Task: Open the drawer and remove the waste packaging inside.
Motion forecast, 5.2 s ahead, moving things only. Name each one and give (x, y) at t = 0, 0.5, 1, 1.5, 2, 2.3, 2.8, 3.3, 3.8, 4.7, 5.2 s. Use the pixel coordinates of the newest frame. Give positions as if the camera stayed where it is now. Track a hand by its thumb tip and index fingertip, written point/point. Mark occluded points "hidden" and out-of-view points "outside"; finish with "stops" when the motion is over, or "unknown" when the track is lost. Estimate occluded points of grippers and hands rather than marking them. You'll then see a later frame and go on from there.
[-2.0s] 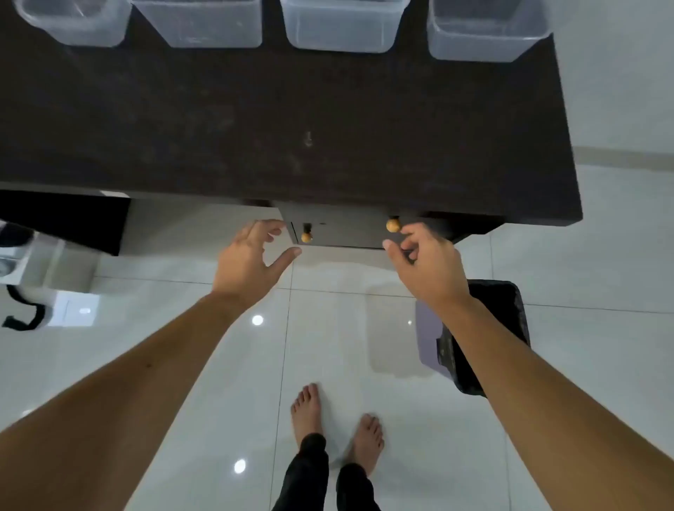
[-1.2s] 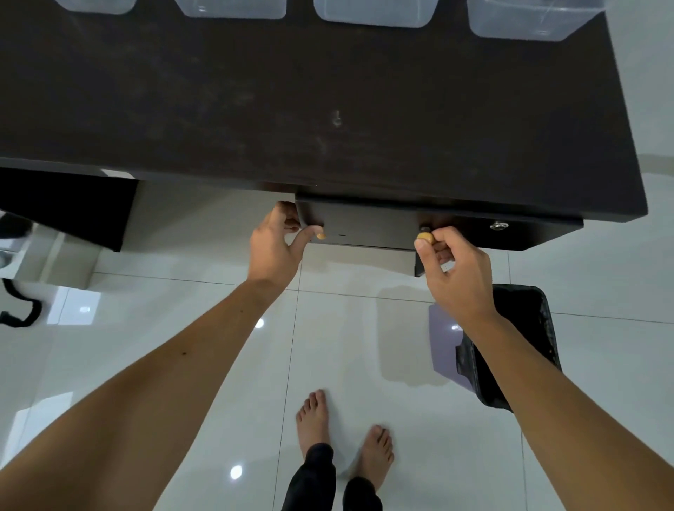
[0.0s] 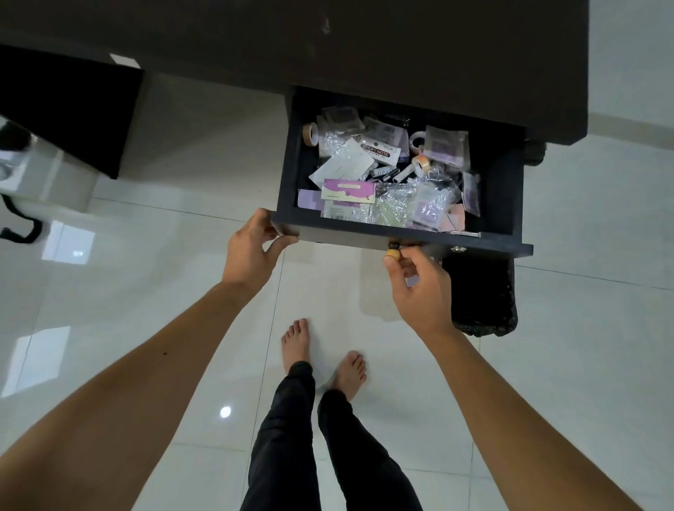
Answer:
black drawer with round knob: (404, 174) (402, 181) (402, 184) (411, 176) (411, 176) (411, 176) (410, 174) (406, 186) (403, 206) (409, 210) (403, 207)
bunch of clear and purple plastic wrappers: (385, 174) (385, 174) (385, 174) (385, 174) (386, 188) (383, 190) (390, 194) (397, 197) (392, 225) (399, 231) (383, 224)
left hand: (293, 238)/(279, 224) (292, 246)/(277, 231) (286, 250)/(269, 234) (345, 201)/(326, 161) (357, 222)/(363, 181) (359, 213)/(353, 191) (377, 224)/(366, 193) (349, 265)/(353, 245) (345, 301)/(351, 281) (351, 310)/(345, 285) (353, 219)/(343, 214)
right hand: (392, 258)/(395, 261) (392, 264)/(397, 270) (399, 278)/(400, 268) (424, 208)/(429, 192) (405, 215)/(410, 207) (423, 210)/(426, 208) (430, 245)/(427, 226) (431, 275)/(423, 253) (429, 312)/(421, 290) (425, 309)/(428, 292) (437, 243)/(432, 233)

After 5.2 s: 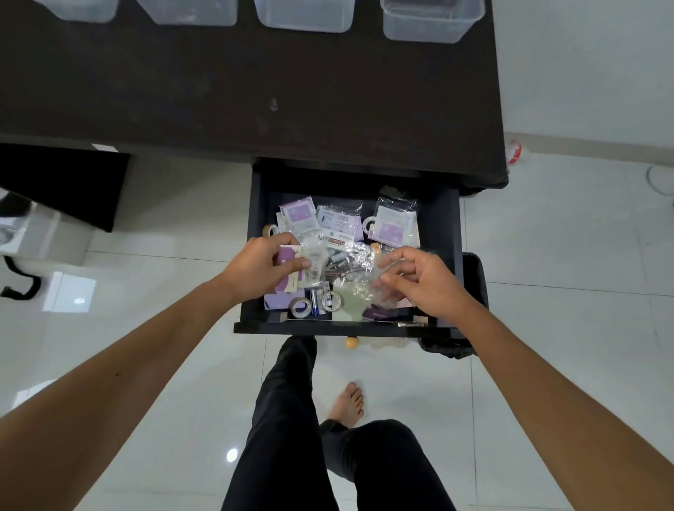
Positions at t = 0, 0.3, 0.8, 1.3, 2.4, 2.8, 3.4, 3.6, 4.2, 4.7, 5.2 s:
bunch of clear and purple plastic wrappers: (337, 266) (334, 258) (334, 259) (330, 253) (334, 244) (326, 233) (337, 236) (332, 233) (337, 237) (325, 235) (243, 253)
left hand: (310, 263)/(302, 259) (307, 239)/(311, 240) (301, 230)/(311, 235) (328, 253)/(331, 228) (321, 244)/(328, 226) (306, 234)/(314, 217) (328, 249)/(331, 210) (320, 251)/(319, 189) (330, 251)/(332, 213) (320, 242)/(321, 209) (238, 265)/(231, 230)
right hand: (386, 279)/(381, 270) (385, 265)/(376, 261) (372, 265)/(362, 263) (365, 244)/(367, 237) (403, 223)/(409, 205) (401, 214)/(409, 196) (374, 253)/(376, 228) (384, 291)/(377, 274) (369, 238)/(371, 230) (341, 231)/(354, 218) (340, 238)/(341, 222)

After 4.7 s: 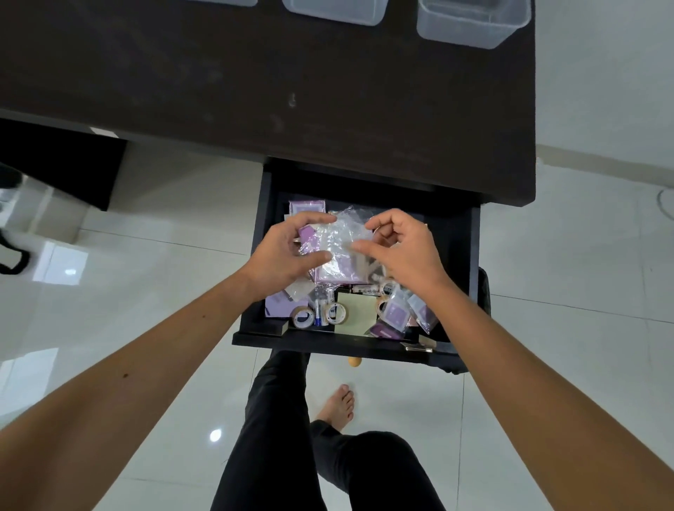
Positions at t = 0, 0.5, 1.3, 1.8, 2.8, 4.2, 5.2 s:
bunch of clear and purple plastic wrappers: (337, 249) (249, 261) (246, 260) (247, 272) (274, 260) (361, 258) (357, 250)
left hand: (331, 255)/(335, 220) (240, 272)/(236, 236) (237, 269)/(234, 233) (233, 283)/(233, 249) (256, 267)/(252, 233) (340, 245)/(346, 239) (342, 245)/(338, 222)
right hand: (354, 245)/(369, 231) (350, 249)/(352, 231) (378, 212)/(381, 204) (313, 261)/(327, 244) (370, 259)/(372, 239) (383, 266)/(388, 245) (402, 259)/(406, 255)

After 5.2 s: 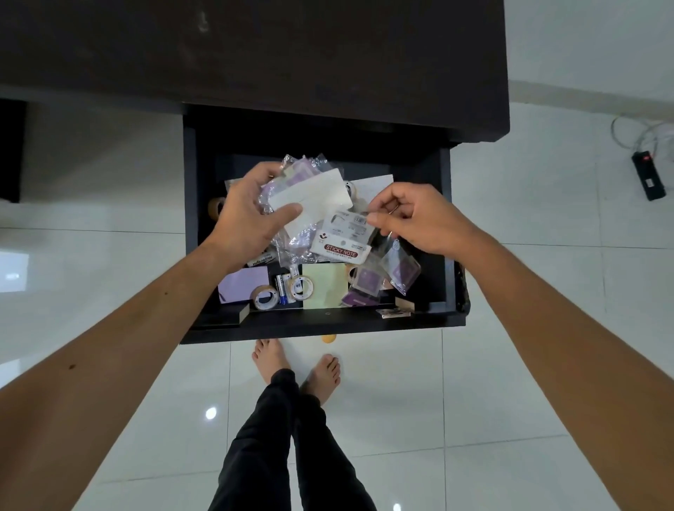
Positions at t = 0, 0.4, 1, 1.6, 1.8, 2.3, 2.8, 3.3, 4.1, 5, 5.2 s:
bunch of clear and purple plastic wrappers: (316, 213) (329, 232) (311, 233) (303, 230) (300, 219) (318, 204) (316, 201) (382, 204) (483, 217) (503, 252) (489, 254)
left hand: (298, 209)/(289, 183) (331, 235)/(325, 206) (307, 238)/(302, 198) (300, 238)/(293, 183) (294, 226)/(274, 161) (306, 193)/(298, 163) (317, 211)/(298, 165) (369, 178)/(364, 158) (490, 218)/(494, 177) (529, 244)/(536, 219) (511, 248)/(512, 224)
right hand: (370, 218)/(374, 213) (364, 228)/(369, 221) (382, 270)/(359, 247) (379, 263)/(381, 257) (374, 230)/(378, 215) (337, 187)/(355, 190) (327, 175)/(346, 187) (392, 192)/(407, 178) (525, 220)/(526, 194) (538, 248)/(549, 234) (523, 250)/(530, 239)

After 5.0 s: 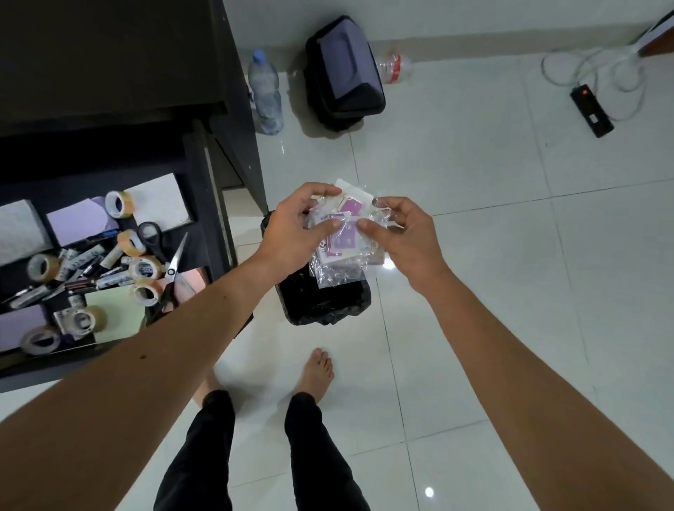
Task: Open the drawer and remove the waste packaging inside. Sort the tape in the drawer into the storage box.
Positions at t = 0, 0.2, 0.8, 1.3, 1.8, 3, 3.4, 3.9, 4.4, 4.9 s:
bunch of clear and purple plastic wrappers: (343, 234) (339, 238) (305, 262) (305, 262) hidden hidden hidden hidden hidden hidden
small tan tape roll: (119, 204) (119, 204) (119, 204) (119, 204) (119, 204) (120, 200) (131, 196) (146, 226) (163, 247) (128, 233)
small tan tape roll: (131, 243) (131, 243) (131, 243) (131, 243) (131, 243) (131, 243) (131, 242) (87, 240) (71, 270) (77, 266)
small tan tape roll: (146, 269) (146, 269) (146, 269) (146, 269) (146, 269) (146, 269) (146, 269) (146, 269) (146, 270) (95, 255)
left hand: (340, 223)/(337, 193) (336, 230)/(332, 202) (320, 235)/(311, 203) (307, 224)/(294, 183) (81, 232)/(65, 198) (72, 253)/(67, 227) (128, 250)/(123, 222) (91, 256)/(74, 230) (81, 288)/(73, 258) (91, 290)/(86, 238)
right hand: (359, 224)/(375, 206) (353, 230)/(366, 215) (340, 243)/(356, 225) (336, 237)/(349, 211) (138, 231)/(148, 191) (115, 214)/(123, 190) (132, 207)/(127, 182) (123, 238)/(117, 236) (140, 265)/(138, 258) (89, 248)/(105, 241)

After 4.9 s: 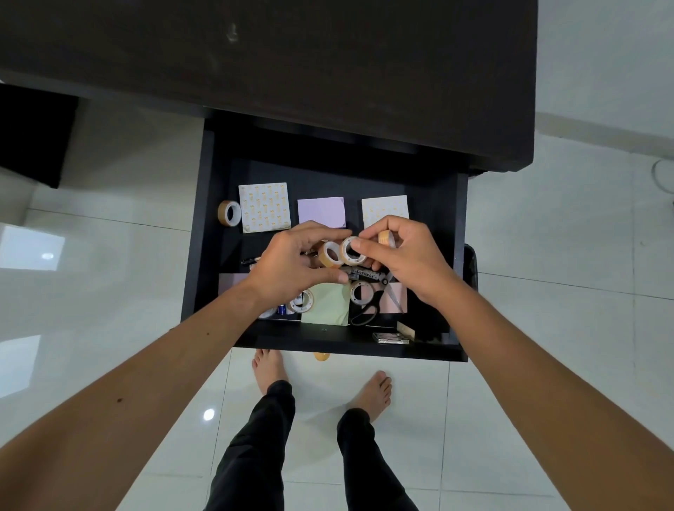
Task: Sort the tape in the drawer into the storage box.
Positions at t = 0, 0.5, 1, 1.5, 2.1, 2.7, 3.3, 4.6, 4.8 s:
small tan tape roll: (386, 240) (381, 240) (380, 287) (369, 279) (325, 288) (357, 265) (347, 241) (302, 199) (343, 202)
small tan tape roll: (330, 254) (323, 248) (304, 252) (291, 245) (265, 255) (270, 260) (270, 251) (197, 242) (228, 236)
small tan tape roll: (353, 251) (336, 244) (315, 248) (300, 239) (272, 249) (275, 256) (274, 245) (193, 231) (226, 226)
small tan tape roll: (361, 293) (361, 293) (361, 292) (348, 283) (318, 290) (345, 266) (332, 244) (295, 206) (335, 209)
small tan tape roll: (301, 300) (301, 300) (301, 300) (301, 300) (302, 300) (324, 278) (306, 254) (234, 226) (264, 223)
small tan tape roll: (230, 213) (230, 213) (230, 213) (230, 213) (230, 213) (230, 213) (230, 213) (267, 198) (302, 200)
left hand: (345, 279)/(349, 234) (340, 267)/(337, 230) (323, 270)/(305, 244) (305, 264)/(295, 209) (290, 266)/(282, 250) (294, 287)/(297, 246) (307, 275)/(305, 232) (236, 247)/(219, 209) (267, 246)/(254, 207)
right hand: (355, 244)/(362, 241) (351, 245)/(353, 241) (363, 319)/(345, 284) (340, 298)/(333, 271) (301, 313)/(296, 290) (314, 276)/(323, 270) (302, 248)/(308, 247) (267, 218)/(266, 186) (302, 222)/(301, 186)

